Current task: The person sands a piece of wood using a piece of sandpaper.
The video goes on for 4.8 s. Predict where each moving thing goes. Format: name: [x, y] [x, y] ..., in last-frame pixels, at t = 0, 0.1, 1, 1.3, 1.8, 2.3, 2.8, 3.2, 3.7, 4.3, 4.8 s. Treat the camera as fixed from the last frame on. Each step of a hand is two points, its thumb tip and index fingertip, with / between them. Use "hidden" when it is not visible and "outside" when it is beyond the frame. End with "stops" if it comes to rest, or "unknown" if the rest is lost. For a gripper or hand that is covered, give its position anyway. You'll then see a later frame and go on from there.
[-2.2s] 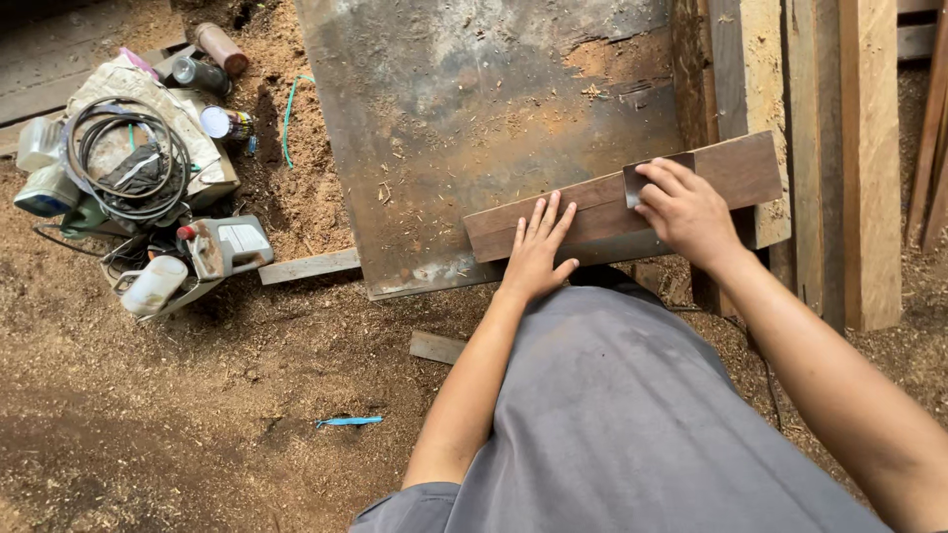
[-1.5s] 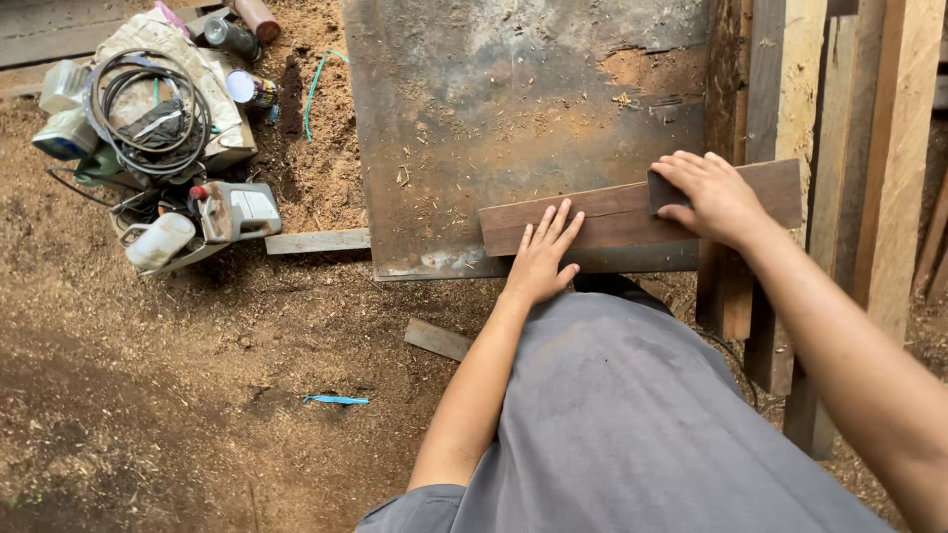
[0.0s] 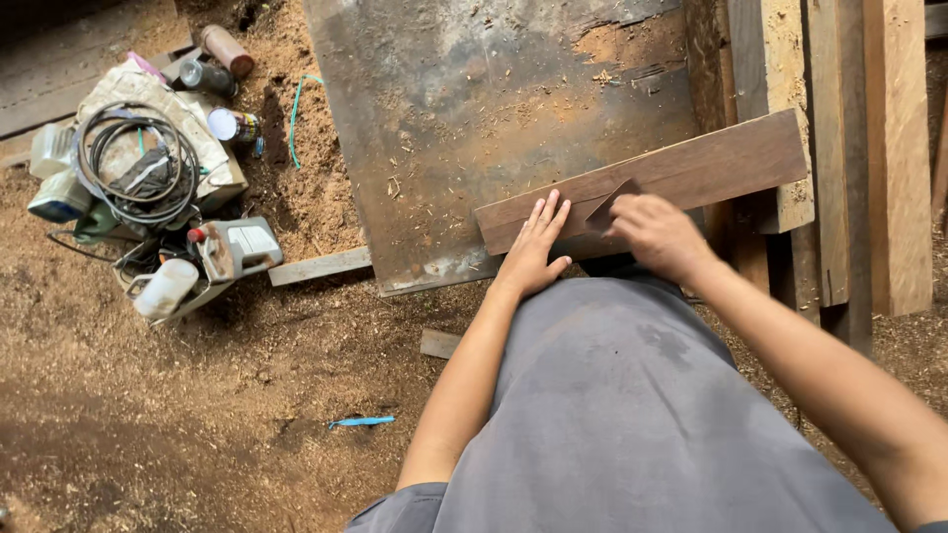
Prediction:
small dark piece of sandpaper: [615, 207] [664, 164] [647, 197] [695, 174] [650, 200] [736, 162] [663, 175] [640, 200] [637, 161] [565, 228] [666, 191]
left hand: [570, 263]/[570, 199] [568, 264]/[568, 200] [564, 265]/[568, 200] [562, 269]/[567, 203] [561, 257]/[563, 188] [566, 265]/[570, 195] [568, 264]/[567, 195] [569, 262]/[566, 192] [560, 263]/[553, 197] [536, 265]/[528, 197] [575, 243]/[576, 161]
right hand: [615, 236]/[619, 228] [659, 182]/[667, 181] [647, 217]/[638, 219] [682, 187]/[689, 183] [640, 219]/[640, 221] [730, 182]/[735, 156] [669, 194]/[641, 186] [666, 214]/[639, 206] [653, 174]/[633, 170] [587, 234]/[568, 229] [668, 203]/[660, 192]

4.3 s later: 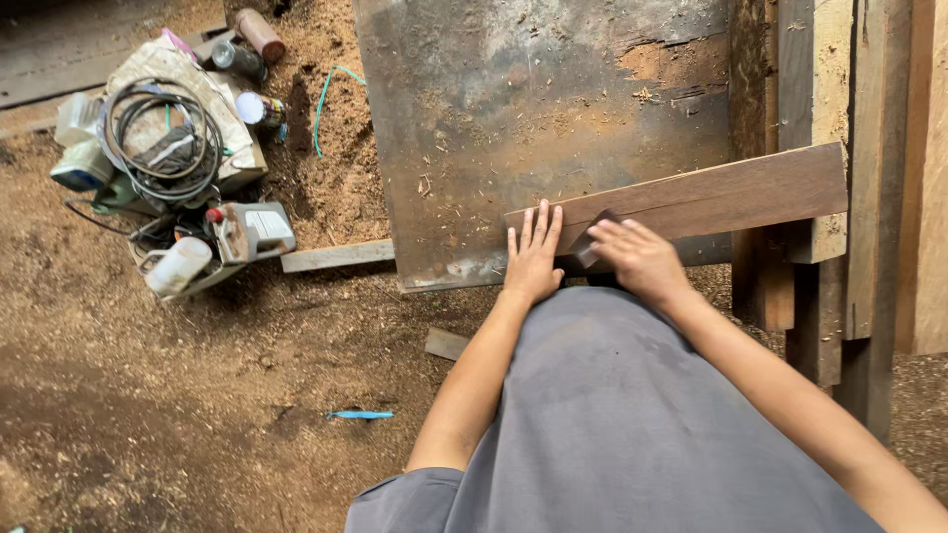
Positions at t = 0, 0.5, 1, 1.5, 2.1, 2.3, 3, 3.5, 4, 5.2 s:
tapered brown wooden board: [677, 204] [658, 203] [652, 189] [644, 192] [647, 191] [651, 192] [646, 198] [648, 196] [647, 196] [670, 192]
small dark piece of sandpaper: [595, 240] [700, 212] [687, 203] [710, 166] [672, 180] [748, 153] [679, 188] [681, 184] [697, 182] [671, 191]
left hand: [558, 273]/[557, 206] [600, 255]/[610, 174] [607, 238]/[625, 150] [610, 233]/[626, 169] [613, 218]/[636, 172] [612, 218]/[633, 173] [621, 236]/[632, 171] [567, 236]/[587, 191] [572, 234]/[585, 192] [581, 254]/[579, 196]
right hand: [617, 248]/[598, 242] [701, 224]/[694, 212] [698, 222]/[690, 207] [704, 190]/[707, 186] [668, 197]/[661, 196] [715, 167]/[715, 178] [691, 217]/[694, 195] [691, 216]/[670, 152] [703, 212]/[685, 150] [684, 224]/[662, 162]

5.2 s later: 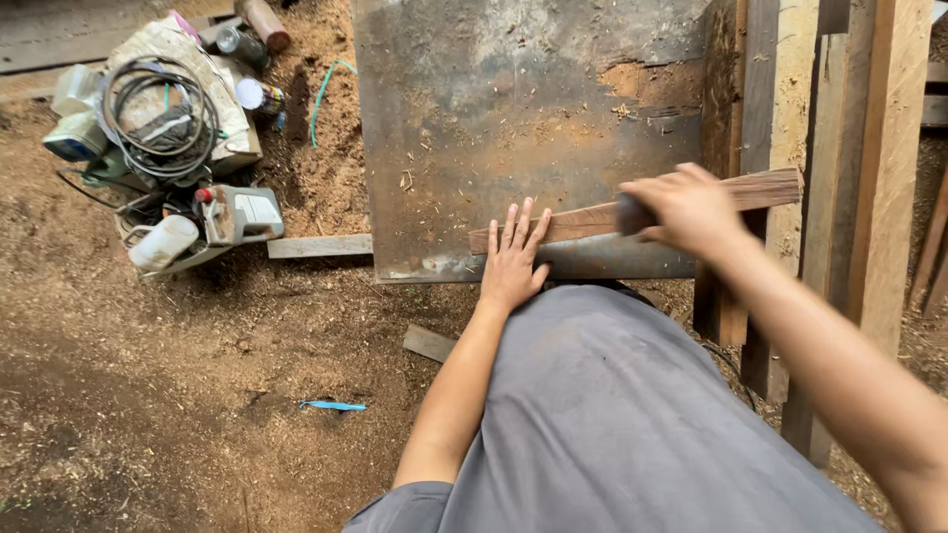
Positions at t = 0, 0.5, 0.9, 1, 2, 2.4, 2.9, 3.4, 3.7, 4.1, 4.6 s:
tapered brown wooden board: [634, 215] [641, 204] [639, 208] [641, 203] [605, 218] [619, 217] [623, 221] [623, 213] [624, 212] [599, 206] [620, 193]
small dark piece of sandpaper: [634, 213] [579, 217] [631, 212] [576, 217] [601, 219] [667, 208] [649, 220] [654, 219] [621, 213] [602, 208] [557, 202]
left hand: [548, 268]/[548, 211] [541, 270]/[535, 214] [518, 274]/[501, 222] [506, 272]/[492, 223] [529, 264]/[520, 201] [576, 241]/[580, 206] [583, 239]/[594, 203] [578, 234]/[591, 199] [578, 228]/[592, 193] [554, 240]/[558, 172] [538, 248]/[527, 188]
right hand: [644, 246]/[628, 186] [587, 243]/[570, 190] [634, 237]/[618, 178] [589, 241]/[573, 191] [612, 245]/[593, 191] [681, 235]/[666, 173] [662, 250]/[646, 186] [667, 249]/[649, 187] [631, 239]/[619, 181] [611, 235]/[599, 174] [572, 226]/[556, 173]

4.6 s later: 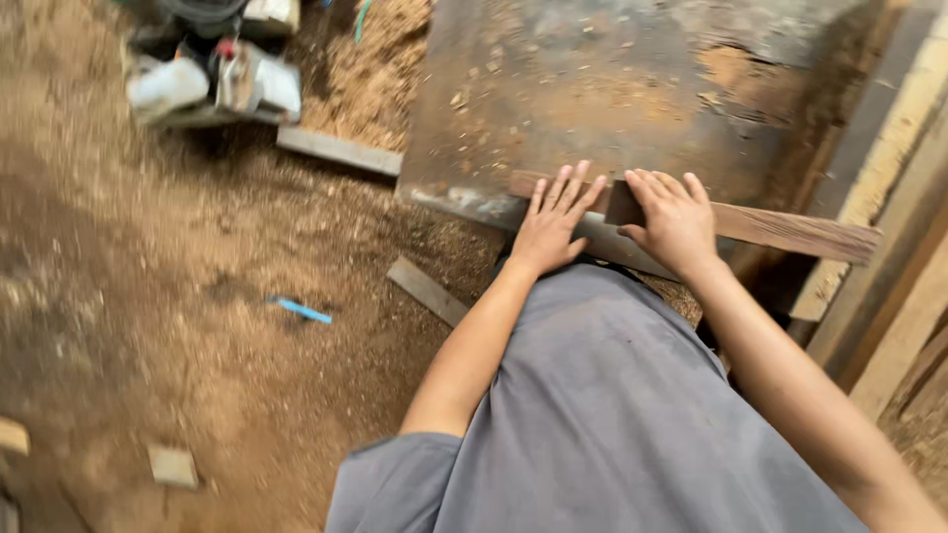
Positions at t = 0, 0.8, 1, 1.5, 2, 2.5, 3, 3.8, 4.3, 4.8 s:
tapered brown wooden board: [693, 218] [737, 224] [738, 224] [733, 235] [738, 236] [744, 241] [727, 236] [706, 239] [729, 260] [659, 229]
small dark piece of sandpaper: [625, 204] [618, 196] [595, 193] [617, 212] [608, 208] [658, 221] [716, 241] [804, 263] [908, 283] [739, 253]
left hand: [585, 242]/[601, 180] [569, 234]/[580, 167] [571, 235]/[582, 168] [574, 243]/[582, 176] [580, 246]/[591, 180] [608, 256]/[623, 190] [623, 249]/[653, 185] [674, 266]/[711, 206] [730, 288]/[766, 244] [682, 270]/[674, 195]
right hand: [629, 233]/[636, 175] [613, 219]/[621, 163] [601, 219]/[603, 162] [617, 242]/[621, 185] [613, 235]/[617, 180] [660, 247]/[670, 189] [707, 266]/[723, 202] [786, 297]/[822, 225] [874, 330]/[915, 241] [700, 317]/[750, 172]

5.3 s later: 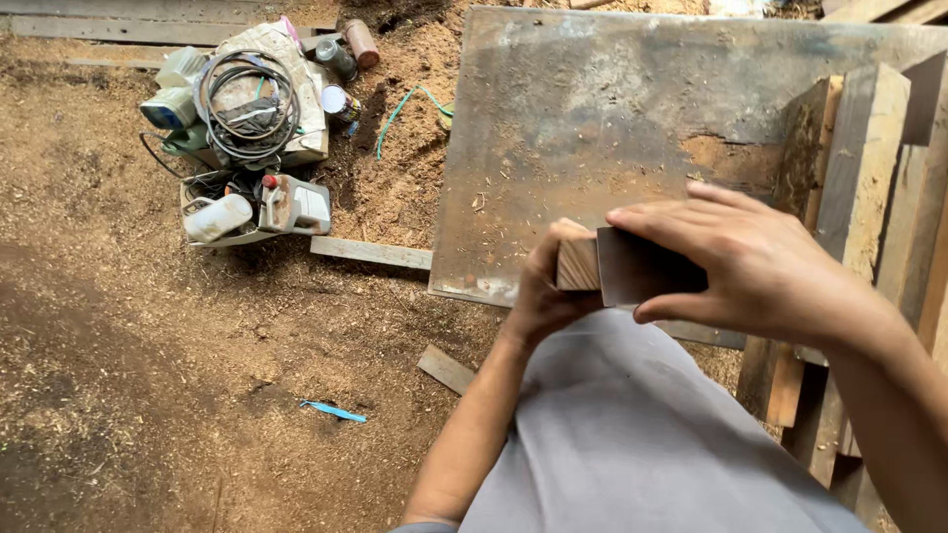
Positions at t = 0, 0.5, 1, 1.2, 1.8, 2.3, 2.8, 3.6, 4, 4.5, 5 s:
tapered brown wooden board: [587, 262] [592, 274] [598, 287] [599, 294] [589, 322] [596, 325] [590, 316] [589, 257] [585, 251] [596, 270] [550, 280]
small dark piece of sandpaper: [644, 268] [572, 270] [668, 285] [665, 285] [646, 298] [657, 316] [650, 326] [616, 284] [649, 266] [661, 294] [605, 295]
left hand: [625, 291]/[595, 238] [610, 296]/[600, 248] [601, 317]/[583, 254] [601, 324]/[581, 262] [608, 344]/[582, 286] [609, 348]/[597, 290] [593, 345]/[595, 289] [599, 291]/[596, 240] [583, 287]/[573, 230] [590, 306]/[588, 251] [558, 318]/[559, 257]
right hand: [632, 322]/[611, 209] [585, 318]/[563, 220] [639, 346]/[644, 236] [641, 345]/[649, 237] [644, 359]/[610, 247] [650, 383]/[606, 272] [629, 374]/[634, 270] [592, 303]/[618, 230] [609, 307]/[657, 220] [630, 347]/[672, 251] [580, 325]/[606, 251]

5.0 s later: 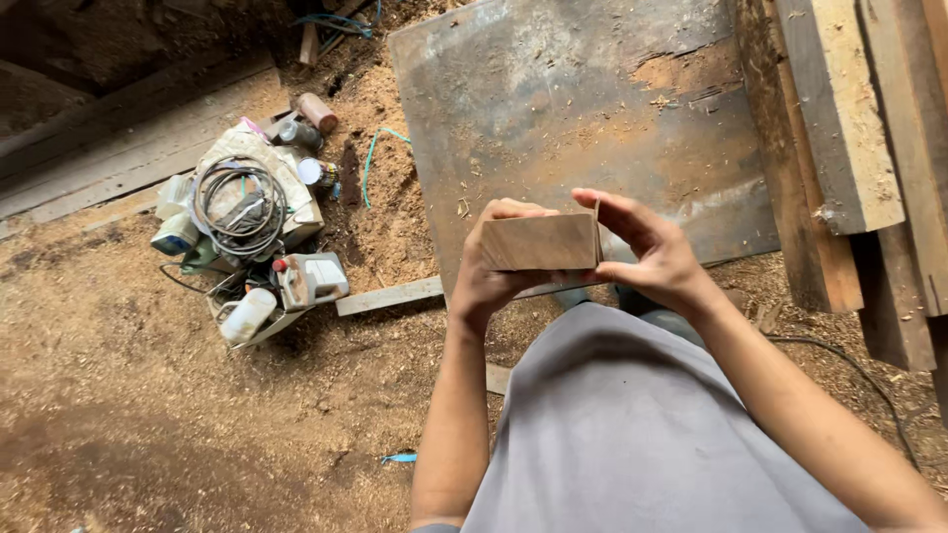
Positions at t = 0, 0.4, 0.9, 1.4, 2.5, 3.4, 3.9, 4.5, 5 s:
tapered brown wooden board: [539, 243] [520, 260] [517, 262] [542, 248] [508, 267] [510, 262] [510, 265] [514, 266] [526, 282]
small dark piece of sandpaper: [598, 234] [585, 256] [545, 251] [521, 292] [539, 264] [536, 259] [537, 255] [550, 281] [553, 273]
left hand: [564, 276]/[538, 217] [507, 310]/[506, 227] [473, 238]/[481, 255] [485, 257]/[489, 264] [481, 257]/[482, 270] [486, 253]/[488, 268] [477, 255]/[481, 274] [497, 253]/[497, 264] [504, 249]/[507, 255]
right hand: [587, 274]/[582, 190] [578, 290]/[569, 213] [537, 288]/[519, 205] [539, 329]/[509, 248] [553, 287]/[543, 272] [561, 292]/[548, 281] [554, 274]/[546, 276] [571, 315]/[562, 292] [546, 334]/[524, 225]

